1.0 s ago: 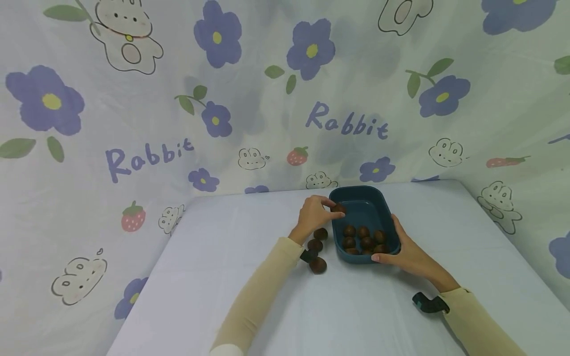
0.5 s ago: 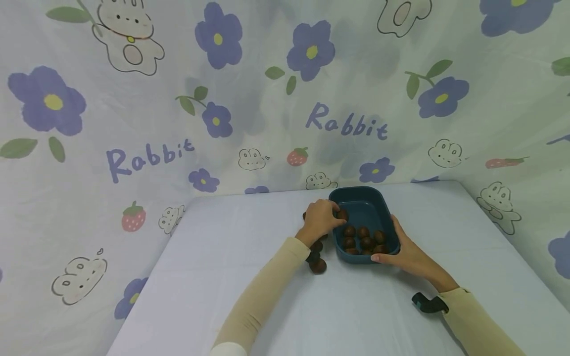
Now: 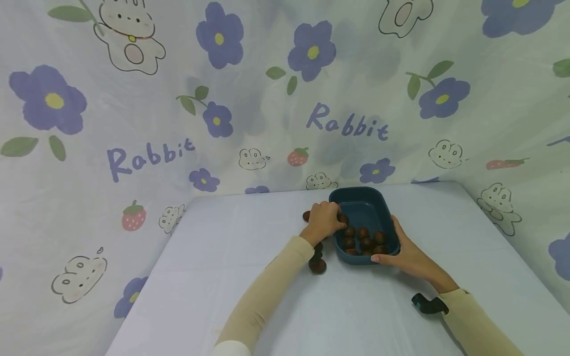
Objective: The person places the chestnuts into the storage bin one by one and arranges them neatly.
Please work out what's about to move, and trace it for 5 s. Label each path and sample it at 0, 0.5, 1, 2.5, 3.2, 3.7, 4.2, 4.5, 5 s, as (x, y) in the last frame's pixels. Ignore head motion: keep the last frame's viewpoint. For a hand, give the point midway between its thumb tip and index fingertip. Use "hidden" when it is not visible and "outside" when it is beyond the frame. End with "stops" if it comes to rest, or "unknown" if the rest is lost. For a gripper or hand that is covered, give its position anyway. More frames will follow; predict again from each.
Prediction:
brown chestnut: (318, 266) (318, 266) (318, 266) (318, 266) (318, 264) (318, 264) (317, 255) (319, 242) (330, 221)
left hand: (335, 222) (336, 225) (336, 226) (300, 251) (307, 266) (308, 267) (309, 259) (310, 245) (322, 224)

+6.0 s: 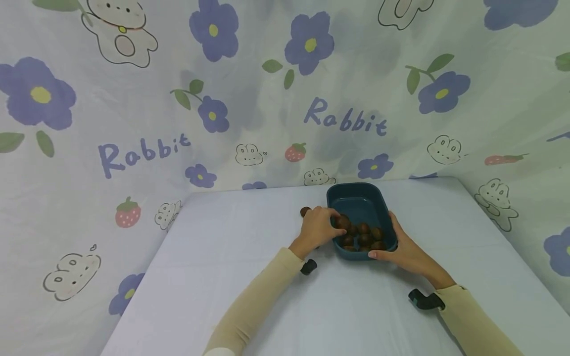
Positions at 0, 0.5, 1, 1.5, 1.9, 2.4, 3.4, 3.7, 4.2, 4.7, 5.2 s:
brown chestnut: (313, 242) (313, 242) (313, 242) (313, 242) (313, 242) (313, 242) (313, 242) (312, 242) (313, 240) (312, 239) (310, 227)
left hand: (334, 225) (335, 229) (337, 229) (338, 229) (338, 229) (320, 210) (302, 243) (303, 245) (305, 244) (304, 244) (301, 229)

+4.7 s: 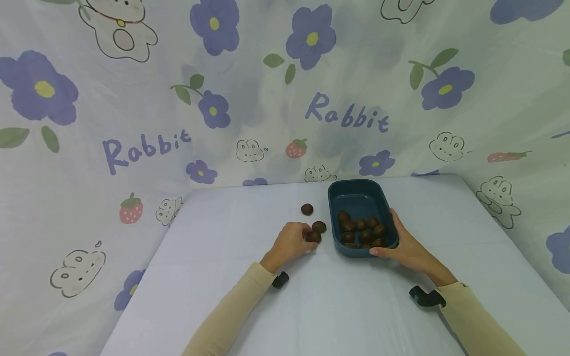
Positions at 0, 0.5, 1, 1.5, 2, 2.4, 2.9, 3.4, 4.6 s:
brown chestnut: (313, 236) (311, 224) (319, 206) (330, 195) (338, 198) (339, 201) (340, 203) stops
left hand: (305, 241) (302, 226) (311, 208) (322, 197) (331, 199) (332, 203) (334, 205) (335, 205) (299, 193)

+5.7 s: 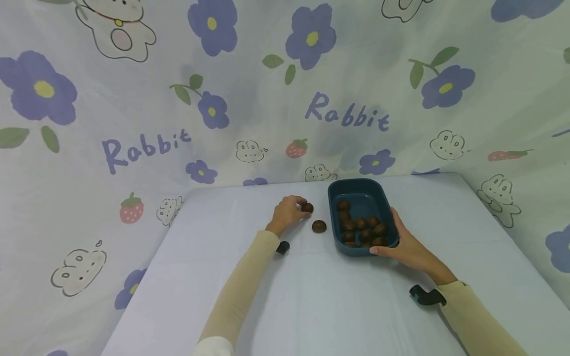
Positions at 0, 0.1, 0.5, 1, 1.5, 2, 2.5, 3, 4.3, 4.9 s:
brown chestnut: (307, 208) (307, 208) (306, 206) (313, 200) (328, 199) (349, 211) (358, 226) stops
left hand: (299, 210) (299, 209) (298, 207) (305, 202) (321, 201) (343, 212) (354, 228) (351, 227) (326, 208) (311, 219)

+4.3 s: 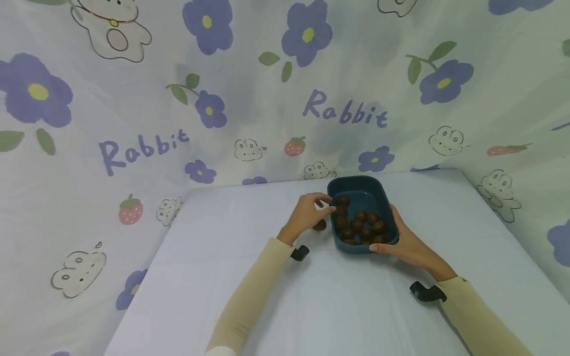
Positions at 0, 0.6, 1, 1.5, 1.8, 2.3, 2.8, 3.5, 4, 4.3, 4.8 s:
brown chestnut: (320, 225) (320, 225) (318, 224) (317, 223) (318, 221) (321, 214) (330, 214) (351, 224) (356, 229) stops
left hand: (325, 206) (310, 217) (310, 222) (310, 224) (310, 223) (314, 217) (323, 216) (345, 224) (350, 233) stops

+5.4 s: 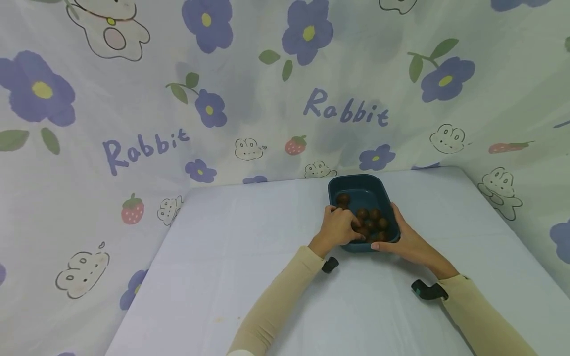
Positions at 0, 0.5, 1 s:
left hand: (355, 234) (356, 233) (350, 217)

